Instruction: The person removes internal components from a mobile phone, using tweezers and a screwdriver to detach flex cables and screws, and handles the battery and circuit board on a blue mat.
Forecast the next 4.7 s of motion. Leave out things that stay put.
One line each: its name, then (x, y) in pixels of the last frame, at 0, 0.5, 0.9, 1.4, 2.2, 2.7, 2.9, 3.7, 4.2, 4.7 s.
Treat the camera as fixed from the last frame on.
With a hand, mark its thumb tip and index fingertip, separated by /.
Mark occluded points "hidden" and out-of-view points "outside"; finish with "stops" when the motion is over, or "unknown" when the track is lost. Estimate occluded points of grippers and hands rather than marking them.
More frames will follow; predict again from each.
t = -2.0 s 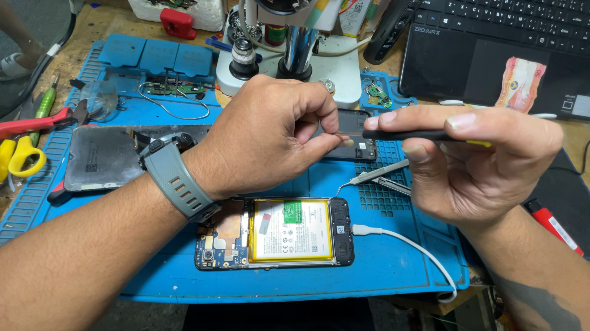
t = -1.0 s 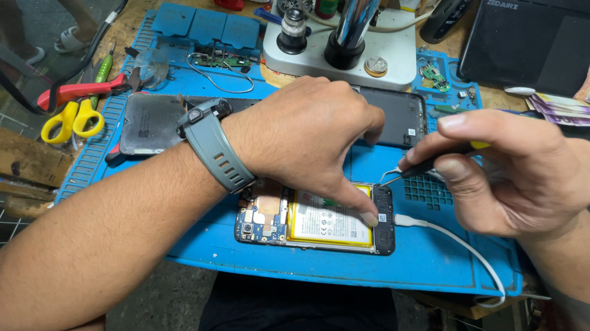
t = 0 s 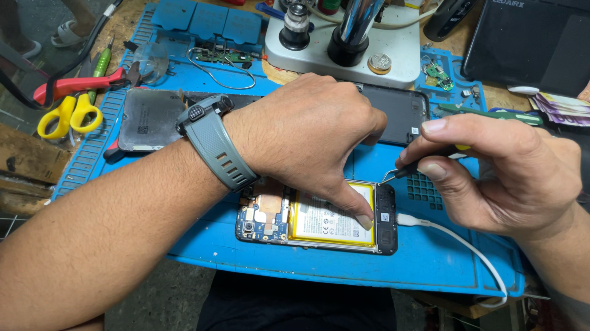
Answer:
black precision screwdriver with yellow cap: (426, 162) (424, 161) (423, 155) (438, 143) (418, 157) (417, 149) (414, 149) (464, 85) (420, 94) (419, 95)
left hand: (362, 220)/(349, 143) (361, 222)/(350, 143) (360, 220)/(344, 144) (357, 220)/(343, 144) (355, 221)/(340, 147) (364, 218)/(373, 211) (356, 245)/(372, 246) (334, 74)/(340, 64) (344, 124)/(350, 114) (341, 115)/(342, 108)
right hand: (421, 154)/(437, 120) (421, 157)/(437, 123) (425, 163)/(438, 116) (406, 158)/(434, 101) (420, 160)/(425, 128) (428, 162)/(426, 118) (423, 160)/(422, 123) (459, 87)/(502, 58) (426, 91)/(450, 76) (425, 91)/(447, 78)

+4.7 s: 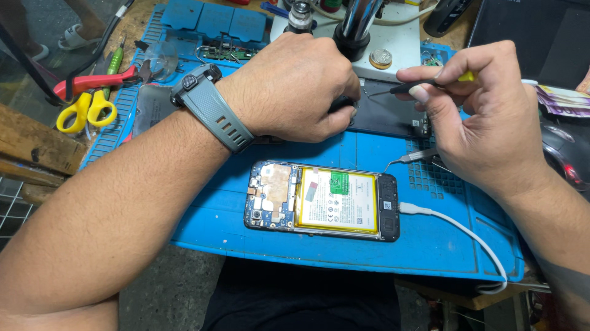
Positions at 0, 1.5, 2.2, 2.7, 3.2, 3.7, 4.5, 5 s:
black precision screwdriver with yellow cap: (419, 85) (462, 80) (439, 149) (436, 152) (432, 154) (436, 141) (434, 140) (434, 152)
left hand: (344, 108)/(345, 101) (376, 97)/(366, 88) (362, 174)/(369, 108) (361, 176)/(365, 112) (361, 178)/(363, 114) (360, 189)/(362, 114) (354, 185)/(345, 123) (361, 191)/(371, 105)
right hand: (426, 82)/(447, 68) (454, 83)/(497, 58) (454, 133)/(449, 103) (452, 134)/(447, 106) (445, 140)/(447, 114) (420, 147)/(422, 107) (439, 150)/(429, 116) (429, 158)/(410, 133)

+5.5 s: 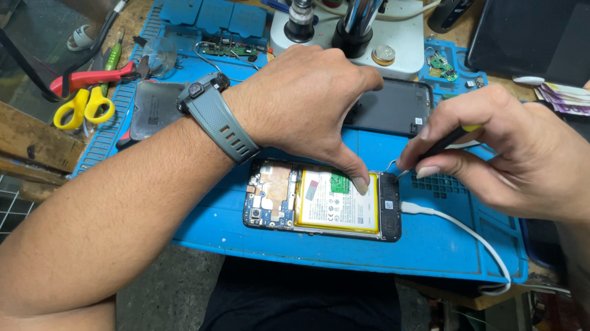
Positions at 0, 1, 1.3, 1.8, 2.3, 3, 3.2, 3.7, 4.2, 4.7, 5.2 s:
black precision screwdriver with yellow cap: (440, 147) (434, 87) (420, 89) (417, 89) (420, 87) (441, 87) (443, 86) (463, 85) (485, 82) (449, 165) (446, 164)
left hand: (359, 186)/(365, 88) (354, 103)/(349, 80) (348, 102)/(345, 91) (346, 98)/(348, 89) (349, 99)/(349, 91) (364, 98)/(359, 95) (369, 105)/(364, 83) (383, 100)/(373, 93) (389, 138)/(384, 99) (356, 202)/(368, 118) (357, 203)/(367, 120)
right hand: (428, 165)/(434, 130) (441, 89)/(458, 74) (436, 91)/(442, 85) (433, 92)/(441, 85) (436, 91)/(446, 81) (445, 86)/(475, 68) (447, 92)/(475, 72) (453, 82)/(488, 55) (479, 91)/(502, 49) (453, 155)/(457, 128) (448, 157)/(451, 129)

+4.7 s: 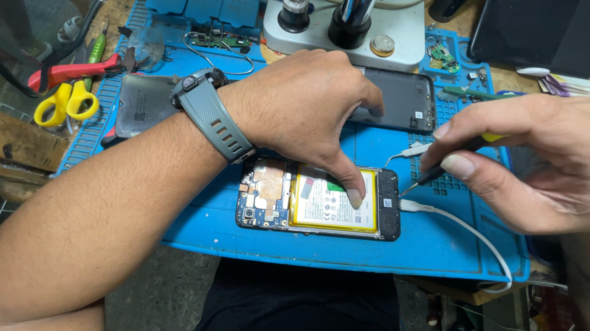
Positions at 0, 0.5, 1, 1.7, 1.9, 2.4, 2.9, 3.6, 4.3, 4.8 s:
black precision screwdriver with yellow cap: (450, 161) (447, 160) (443, 162) (444, 165) (443, 174) (441, 162) (436, 163) (438, 165) (441, 90) (421, 93)
left hand: (354, 199)/(366, 113) (355, 200)/(364, 114) (353, 201)/(362, 115) (352, 200)/(362, 115) (352, 200)/(358, 118) (351, 199)/(358, 118) (353, 201)/(366, 117) (351, 202)/(356, 117) (336, 76)/(341, 67) (341, 80)/(350, 74)
right hand: (453, 150)/(458, 123) (449, 153)/(452, 124) (446, 159)/(444, 127) (461, 159)/(431, 137) (451, 171)/(434, 153) (421, 178)/(424, 130) (442, 180)/(434, 146) (449, 176)/(449, 152) (445, 88)/(471, 79) (431, 86)/(445, 85)

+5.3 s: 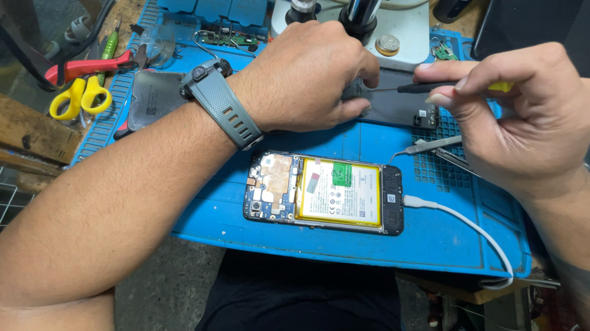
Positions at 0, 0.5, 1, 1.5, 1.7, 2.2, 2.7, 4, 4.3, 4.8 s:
black precision screwdriver with yellow cap: (438, 87) (459, 85) (461, 88) (477, 150) (445, 168) (435, 168) (432, 167) (428, 154) (426, 157) (416, 171)
left hand: (362, 101)/(366, 82) (378, 95)/(370, 88) (381, 102)/(370, 93) (371, 181)/(371, 104) (357, 190)/(354, 111) (358, 190)/(363, 107) (360, 191)/(365, 106) (357, 190)/(363, 110) (355, 187)/(360, 114) (360, 190)/(370, 105)
right hand: (440, 86)/(472, 76) (460, 87)/(493, 76) (460, 93)/(496, 76) (505, 144)/(505, 96) (462, 162)/(461, 123) (442, 161)/(443, 127) (429, 169)/(438, 126) (418, 197)/(428, 122) (422, 210)/(430, 133) (406, 181)/(415, 151)

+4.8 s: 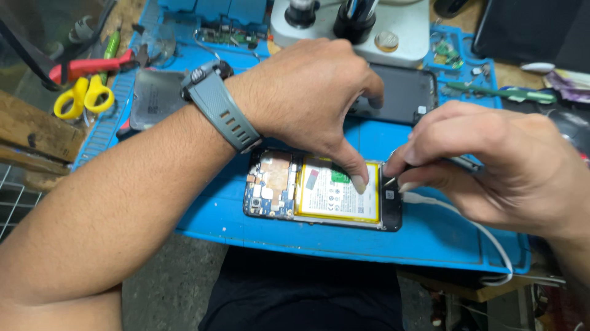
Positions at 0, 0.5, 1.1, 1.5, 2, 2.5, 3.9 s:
black precision screwdriver with yellow cap: (415, 166) (434, 71) (422, 73) (438, 71) (466, 69) (500, 106) (435, 177)
left hand: (360, 187)/(370, 101) (338, 70)/(353, 59) (342, 80)/(340, 71) (365, 84)/(361, 75) (383, 127)/(375, 82) (366, 243)/(366, 158) (351, 231)/(363, 150)
right hand: (405, 177)/(414, 147) (445, 66)/(467, 51) (432, 67)/(448, 51) (445, 70)/(473, 50) (466, 73)/(497, 40) (503, 100)/(532, 37) (416, 201)/(418, 145)

